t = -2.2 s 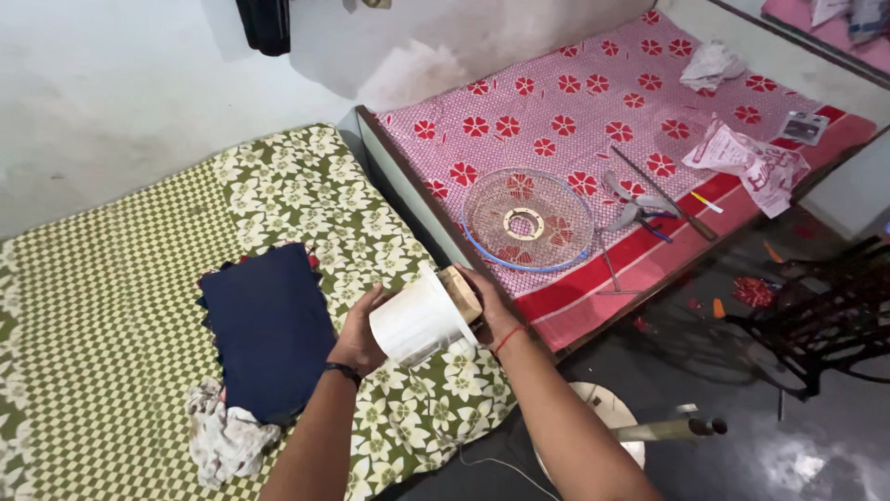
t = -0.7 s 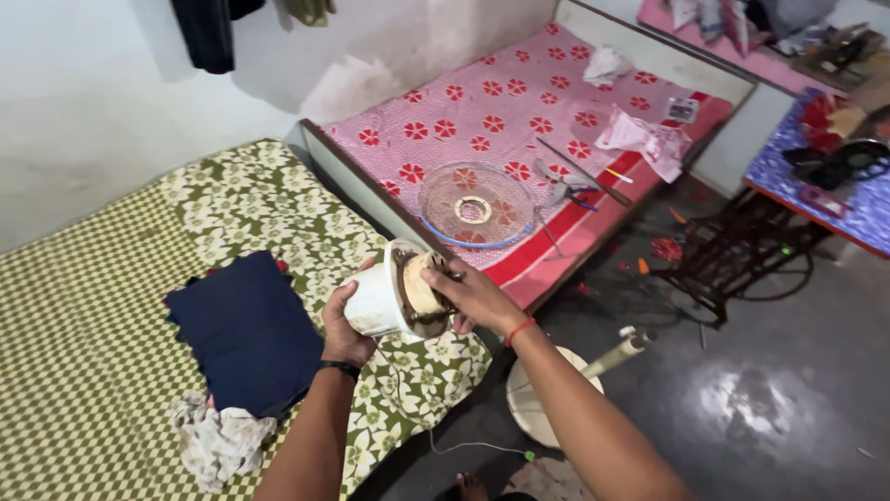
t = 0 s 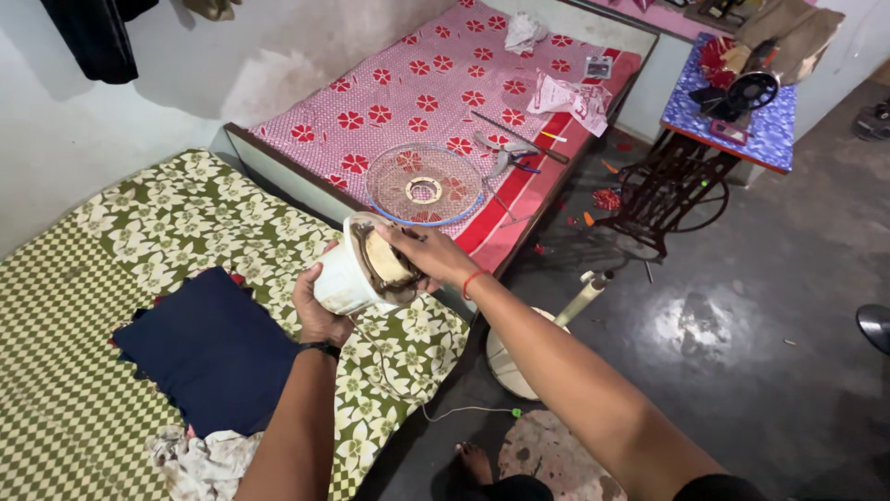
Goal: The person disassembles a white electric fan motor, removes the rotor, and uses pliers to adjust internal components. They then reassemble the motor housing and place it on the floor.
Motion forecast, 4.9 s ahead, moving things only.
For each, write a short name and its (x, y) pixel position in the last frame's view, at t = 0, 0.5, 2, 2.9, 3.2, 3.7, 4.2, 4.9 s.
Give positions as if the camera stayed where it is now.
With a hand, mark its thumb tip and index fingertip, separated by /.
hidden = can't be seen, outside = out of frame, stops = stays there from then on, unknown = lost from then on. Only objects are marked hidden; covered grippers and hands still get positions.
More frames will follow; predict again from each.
white fan motor with housing and cord: (363, 269) (363, 277) (417, 302) (369, 352) (385, 336) (414, 314) (411, 313) (388, 330)
left hand: (316, 266)/(337, 242) (315, 273)/(330, 249) (368, 314)/(357, 290) (317, 357)/(314, 328) (337, 337)/(336, 313) (366, 312)/(368, 288) (365, 314)/(364, 291) (337, 342)/(329, 313)
right hand: (381, 229)/(393, 244) (383, 239)/(389, 259) (448, 255)/(432, 275) (407, 304)/(392, 310) (424, 295)/(410, 301) (452, 277)/(437, 273) (447, 274)/(432, 270) (420, 277)/(403, 300)

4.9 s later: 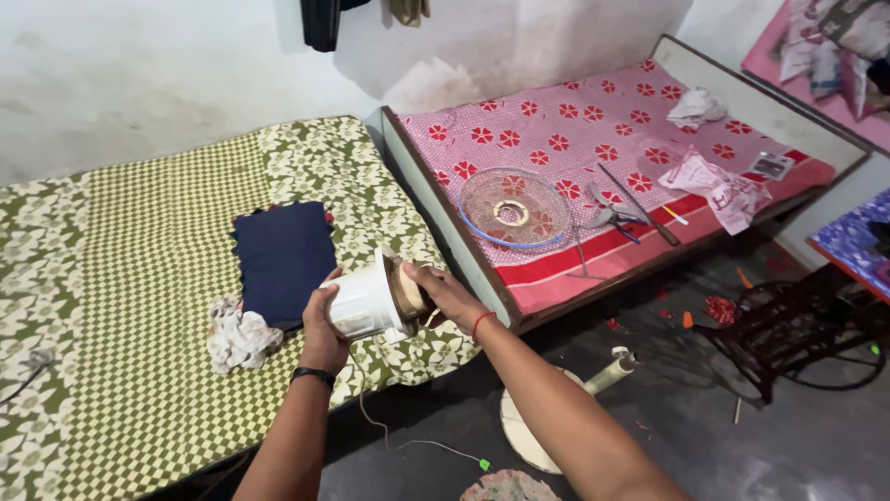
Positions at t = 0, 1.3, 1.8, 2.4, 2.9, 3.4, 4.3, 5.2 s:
white fan motor with housing and cord: (375, 299) (450, 270) (451, 271) (410, 304) (365, 348) (364, 368) (410, 396) (407, 419)
left hand: (330, 287)/(344, 268) (415, 254)/(399, 255) (434, 269)/(429, 251) (380, 276)/(374, 293) (330, 316)/(324, 343) (327, 337)/(323, 364) (367, 375)/(362, 401) (365, 397)/(364, 408)
right hand: (410, 265)/(403, 283) (467, 252)/(471, 266) (454, 257)/(456, 266) (411, 296)/(435, 289) (367, 338)/(392, 318) (370, 359)/(391, 339) (424, 392)/(427, 361) (424, 411)/(429, 373)

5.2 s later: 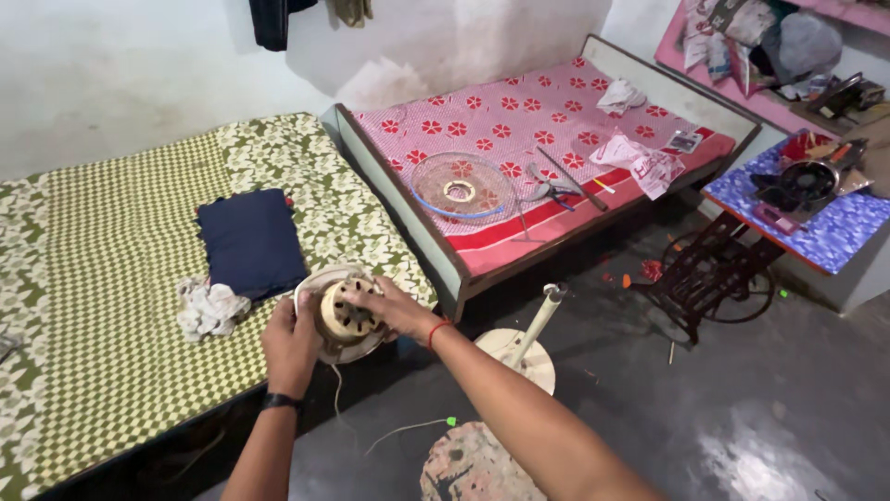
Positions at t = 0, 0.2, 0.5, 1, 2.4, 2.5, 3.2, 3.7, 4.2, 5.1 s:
white fan motor with housing and cord: (343, 313) (350, 311) (388, 298) (570, 259) (624, 137) (623, 126) (593, 118) (549, 151) (539, 163) (565, 131)
metal T-handle socket wrench: (521, 220) (521, 220) (521, 220) (521, 220) (521, 220) (521, 220) (521, 220) (521, 220) (521, 219) (544, 145)
left hand: (305, 293)/(307, 309) (310, 294)/(309, 318) (354, 281)/(354, 301) (552, 231)/(542, 247) (614, 121)/(604, 135) (609, 111)/(600, 126) (587, 102)/(579, 120) (553, 130)/(545, 139) (531, 154)/(522, 164) (556, 118)/(548, 133)
right hand: (353, 296)/(363, 284) (368, 286)/(365, 287) (407, 279)/(402, 277) (588, 243)/(567, 245) (635, 123)/(621, 135) (633, 111)/(615, 125) (602, 96)/(582, 119) (547, 145)/(543, 158) (521, 227)/(516, 227) (549, 149)/(546, 149)

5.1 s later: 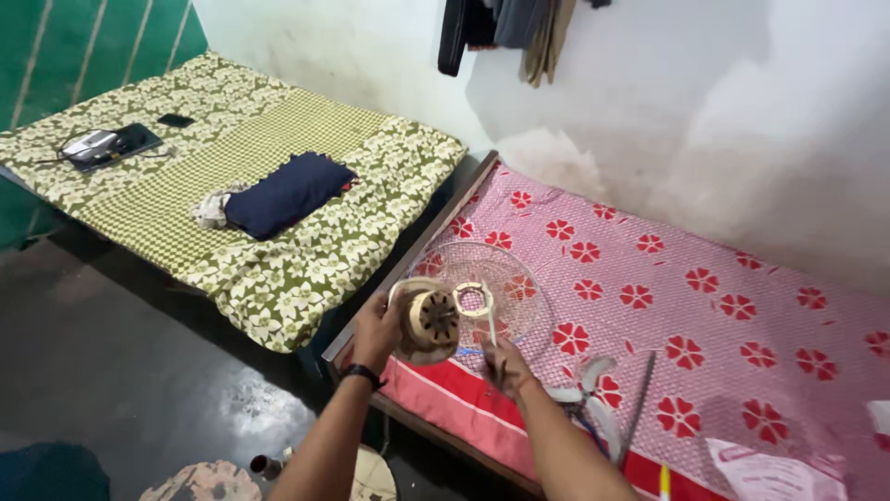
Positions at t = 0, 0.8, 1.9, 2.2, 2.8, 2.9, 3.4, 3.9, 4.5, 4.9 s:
white fan motor with housing and cord: (426, 320) (253, 332) outside outside (17, 103) (41, 106) (104, 129) (129, 158) (104, 136) (66, 134)
metal T-handle socket wrench: (492, 334) (305, 295) outside outside (47, 69) (68, 76) (190, 149) (214, 181) (149, 117) (112, 108)
crumpled stained white rag: (213, 207) (213, 207) (213, 207) (213, 207) (213, 207) (213, 207) (213, 181) (240, 194) (151, 155) (121, 140)
left hand: (401, 290)/(401, 302) (159, 296)/(186, 327) outside outside outside outside/(7, 98) (79, 110)/(82, 126) (114, 138)/(116, 150) (65, 101)/(72, 116) (22, 93)/(23, 111)
right hand: (483, 342)/(483, 340) (327, 303)/(298, 326) (15, 183)/(6, 200) (15, 136)/(29, 157) (64, 100)/(70, 113) (84, 104)/(92, 120) (195, 168)/(204, 177) (220, 201)/(226, 205) (157, 131)/(151, 137) (126, 122)/(116, 136)

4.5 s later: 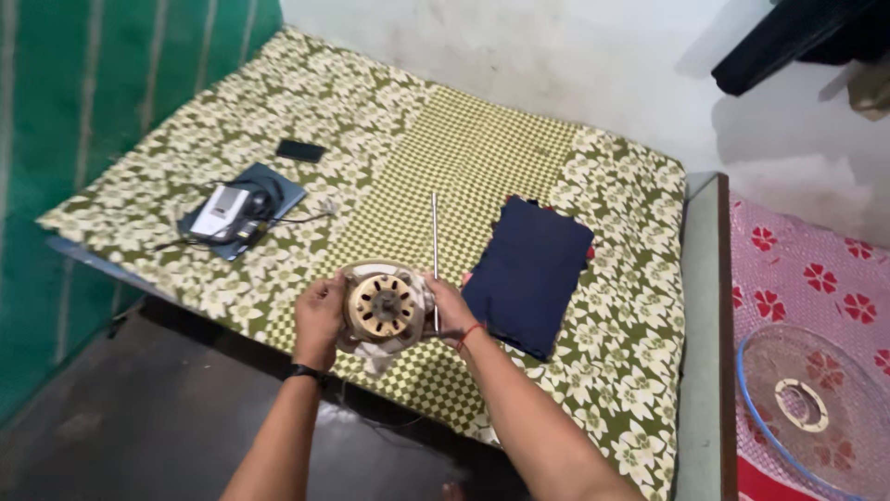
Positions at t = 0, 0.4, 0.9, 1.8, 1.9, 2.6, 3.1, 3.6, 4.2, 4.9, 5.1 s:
white fan motor with housing and cord: (381, 306) (377, 342) (386, 452) outside outside outside outside outside outside outside outside
metal T-handle socket wrench: (435, 264) (432, 283) (484, 362) (399, 432) (395, 424) (303, 477) outside outside outside outside outside
crumpled stained white rag: (420, 306) (420, 318) (461, 434) outside outside outside outside outside outside outside outside
left hand: (340, 276)/(351, 294) (334, 309)/(339, 337) (328, 418)/(340, 440) outside outside outside outside outside outside outside outside
right hand: (428, 273)/(412, 278) (424, 288)/(406, 308) (458, 389)/(451, 388) (383, 455)/(364, 475) (383, 450)/(364, 465) outside outside outside outside outside outside

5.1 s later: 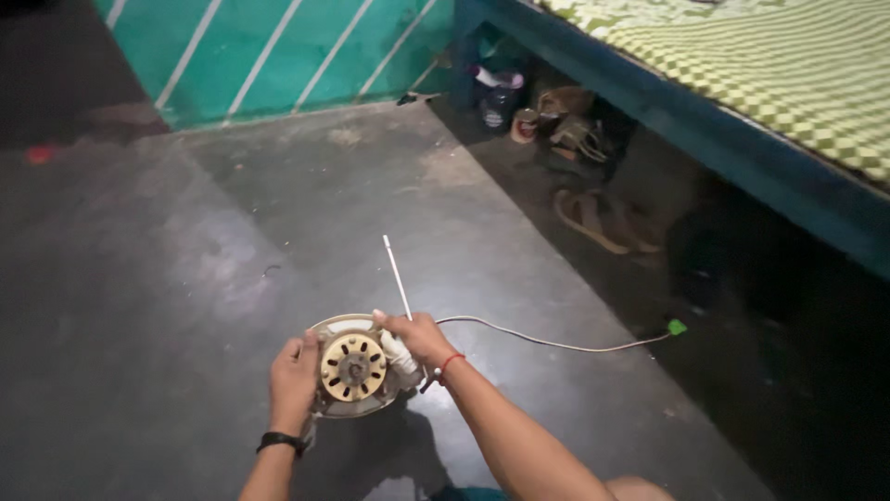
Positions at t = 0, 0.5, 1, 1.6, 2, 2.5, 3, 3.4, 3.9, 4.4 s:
white fan motor with housing and cord: (352, 366) (355, 392) (355, 397) (351, 390) (351, 391) (351, 392) (354, 391) (353, 392) stops
metal T-handle socket wrench: (405, 298) (397, 326) (395, 333) (390, 330) stops
crumpled stained white rag: (400, 358) (398, 385) (398, 389) (392, 380) stops
left hand: (310, 336)/(321, 355) (317, 360)/(322, 382) (319, 367)/(328, 387) (314, 364)/(330, 376) (316, 365)/(330, 372) (316, 365)/(331, 368) (316, 366)/(332, 375) (314, 368)/(330, 375) stops
right hand: (375, 315)/(379, 336) (376, 346)/(378, 366) (374, 352)/(387, 377) (368, 346)/(386, 363) (367, 348)/(391, 365) (368, 350)/(391, 369) (369, 351)/(384, 368) stops

